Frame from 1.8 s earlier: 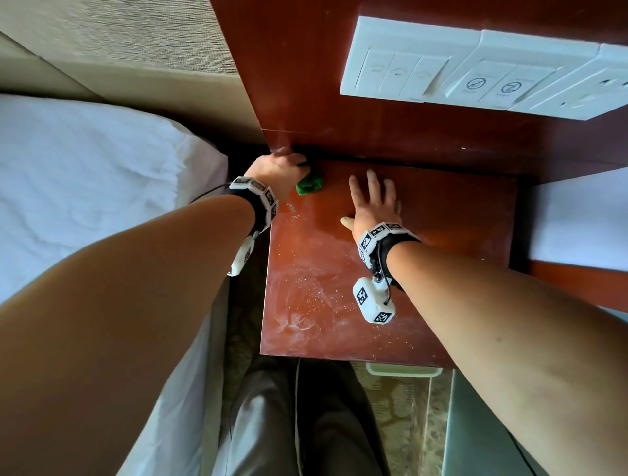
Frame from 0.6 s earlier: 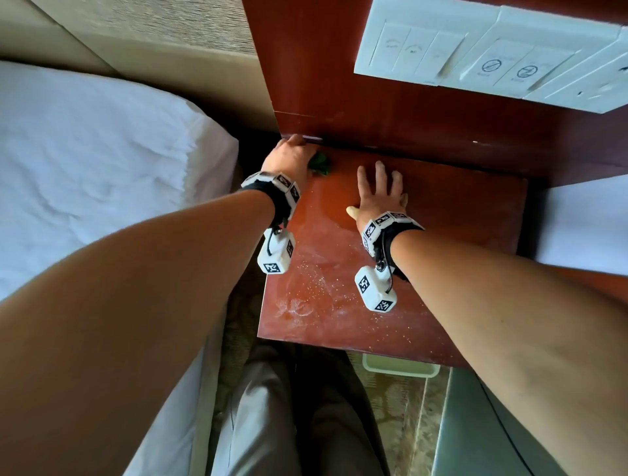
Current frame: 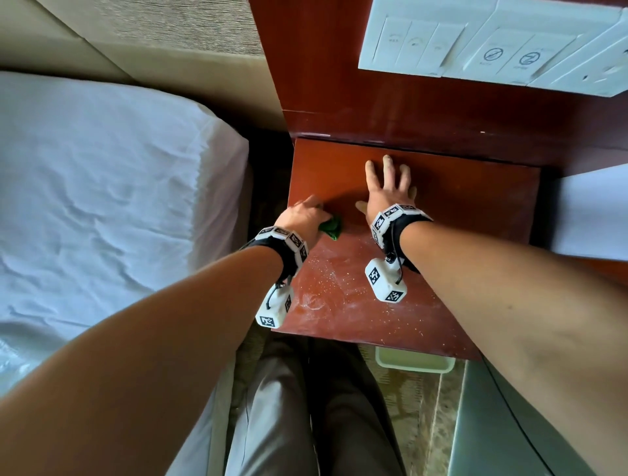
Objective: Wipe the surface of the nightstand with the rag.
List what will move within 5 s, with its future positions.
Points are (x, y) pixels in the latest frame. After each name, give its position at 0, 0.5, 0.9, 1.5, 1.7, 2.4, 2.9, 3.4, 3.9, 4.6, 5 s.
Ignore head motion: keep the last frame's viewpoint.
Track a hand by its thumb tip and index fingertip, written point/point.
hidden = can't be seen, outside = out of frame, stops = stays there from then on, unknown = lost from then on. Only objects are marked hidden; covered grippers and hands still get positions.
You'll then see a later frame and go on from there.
green rag: (331, 228) (341, 221) (400, 235) (517, 255) (531, 242) (509, 273) (542, 243) (490, 267) (514, 258) (463, 281) (501, 247)
left hand: (318, 226)/(333, 215) (330, 218)/(336, 208) (391, 235)/(399, 222) (425, 284)/(435, 210) (431, 298)/(435, 215) (427, 303)/(419, 225) (426, 303)/(420, 226) (426, 303)/(419, 225) (411, 289)/(406, 213) (396, 294)/(395, 215) (396, 295)/(396, 216)
right hand: (361, 202)/(371, 164) (356, 215)/(341, 202) (394, 247)/(400, 247) (523, 270)/(527, 258) (537, 257)/(540, 243) (520, 280)/(508, 268) (541, 253)/(540, 250) (494, 278)/(488, 264) (516, 268)/(516, 259) (469, 286)/(456, 273) (507, 258)/(504, 243)

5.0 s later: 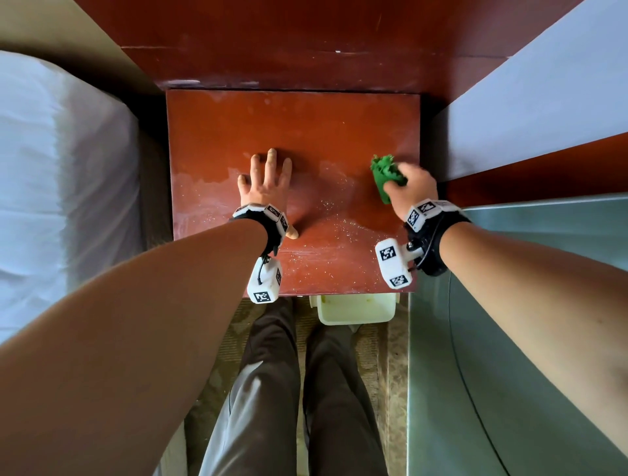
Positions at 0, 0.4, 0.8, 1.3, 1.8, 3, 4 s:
green rag: (386, 175) (353, 177) (341, 213) (343, 162) (323, 205) (303, 218) (288, 224)
left hand: (297, 239)/(284, 159) (298, 238)/(285, 158) (299, 239)/(286, 159) (298, 237)/(286, 158) (293, 231)/(277, 155) (264, 235)/(241, 158) (263, 235)/(240, 159)
right hand: (391, 183)/(389, 171) (362, 185)/(357, 174) (346, 217)/(336, 210) (351, 171)/(349, 162) (331, 208)/(321, 201) (312, 220)/(298, 214) (299, 224)/(282, 219)

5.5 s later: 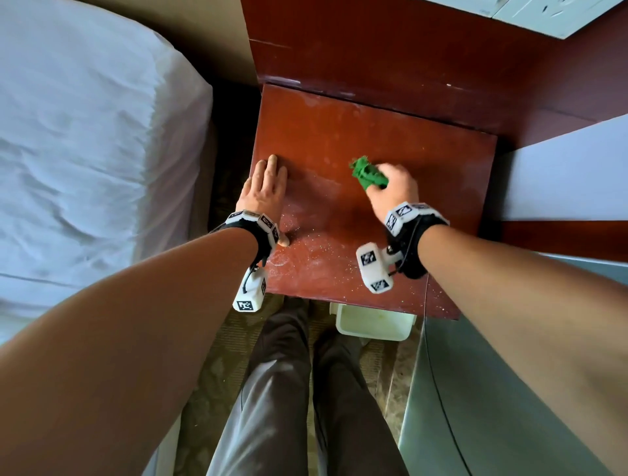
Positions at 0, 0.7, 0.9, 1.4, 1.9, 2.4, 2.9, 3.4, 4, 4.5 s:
green rag: (369, 174) (310, 227) (302, 244) (317, 169) (310, 222) (297, 178) (293, 219) (296, 207) (300, 162) (272, 221)
left hand: (290, 245)/(277, 164) (286, 243)/(278, 165) (277, 220)/(278, 162) (289, 247)/(277, 165) (286, 244)/(278, 165) (287, 231)/(278, 165) (279, 248)/(264, 173) (273, 281)/(251, 204) (268, 280)/(252, 204) (267, 280)/(249, 218)
right hand: (375, 186)/(372, 169) (323, 234)/(306, 225) (315, 248)/(300, 238) (329, 185)/(323, 167) (324, 225)/(305, 220) (311, 189)/(299, 175) (305, 224)/(290, 219) (311, 220)/(298, 203) (313, 174)/(306, 163) (291, 221)/(270, 213)

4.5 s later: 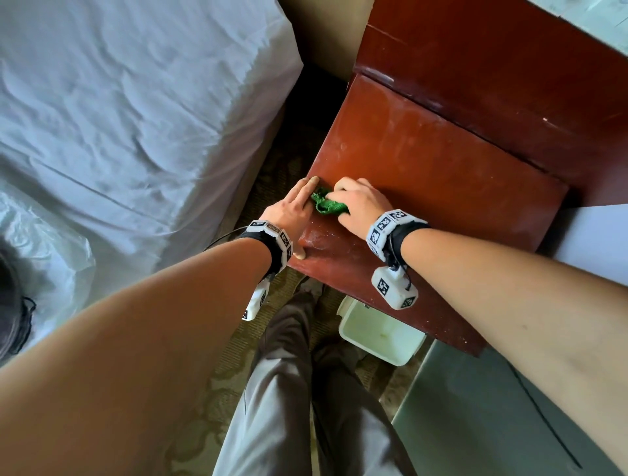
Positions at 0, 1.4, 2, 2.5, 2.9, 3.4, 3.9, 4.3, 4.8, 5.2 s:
green rag: (328, 204) (348, 181) (337, 162) (335, 223) (335, 238) (326, 179) (310, 246) (307, 235) (294, 252) (330, 267)
left hand: (305, 260)/(304, 196) (333, 193)/(340, 148) (325, 161)/(336, 146) (325, 218)/(344, 212) (327, 230)/(348, 225) (313, 179)/(333, 168) (302, 251)/(317, 235) (294, 237)/(313, 224) (285, 259)/(299, 240) (321, 272)/(333, 253)
right hand: (346, 209)/(327, 196) (349, 195)/(354, 171) (361, 215)/(374, 177) stops

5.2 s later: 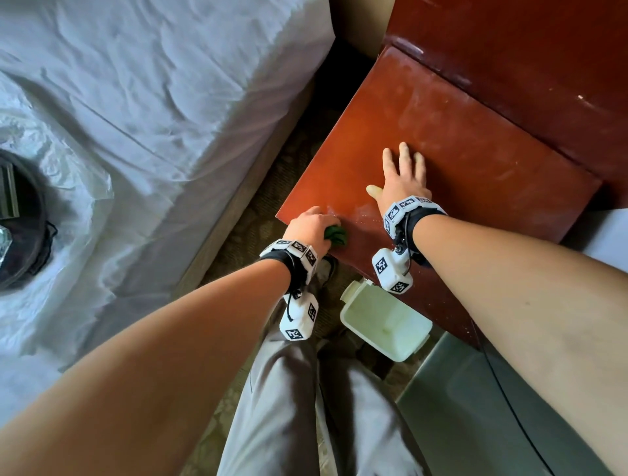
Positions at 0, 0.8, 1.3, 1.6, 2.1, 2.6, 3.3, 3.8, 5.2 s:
green rag: (336, 235) (347, 228) (354, 199) (372, 174) (416, 175) (390, 182) (353, 260) (331, 242) (392, 218)
left hand: (325, 238)/(340, 222) (337, 230)/(354, 217) (346, 206)/(346, 187) (364, 184)/(369, 163) (318, 225)/(341, 158) (311, 246)/(338, 172) stops
right hand: (374, 185)/(390, 150) (375, 186)/(390, 150) (389, 177)/(383, 148) (365, 190)/(365, 165) (425, 191)/(429, 165) (401, 198)/(395, 179) (377, 260)/(349, 251) (335, 249)/(330, 234) (406, 230)/(393, 213)

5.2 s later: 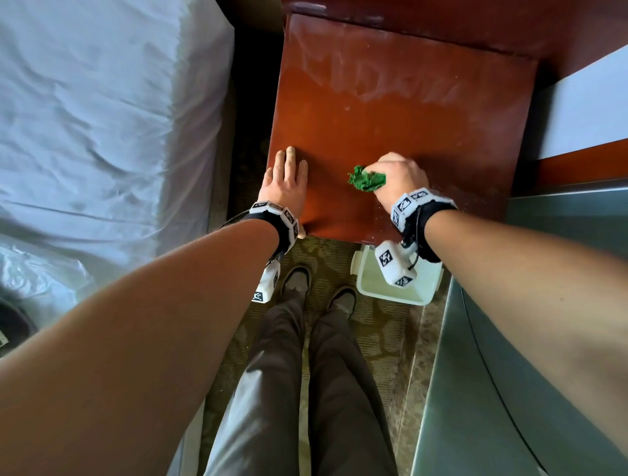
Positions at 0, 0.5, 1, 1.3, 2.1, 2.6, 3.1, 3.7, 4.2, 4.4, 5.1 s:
green rag: (366, 179) (354, 238) (385, 179) (434, 153) (362, 229) (377, 229) (379, 217) (381, 224) (435, 169) (410, 192) (401, 232)
left hand: (304, 236)/(297, 158) (303, 235)/(297, 159) (312, 241)/(308, 159) (350, 242)/(352, 162) (338, 229)/(354, 162) (340, 236)/(353, 162) (344, 244)/(354, 162) (344, 244)/(353, 163) (345, 245)/(354, 162) (344, 243)/(354, 162) (342, 205)/(355, 159)
right hand: (384, 185)/(365, 174) (371, 234)/(348, 230) (391, 186)/(392, 171) (441, 164)/(442, 149) (367, 233)/(358, 230) (385, 234)/(374, 229) (384, 223)/(379, 221) (388, 233)/(381, 221) (445, 186)/(444, 173) (426, 206)/(415, 192) (407, 242)/(406, 231)

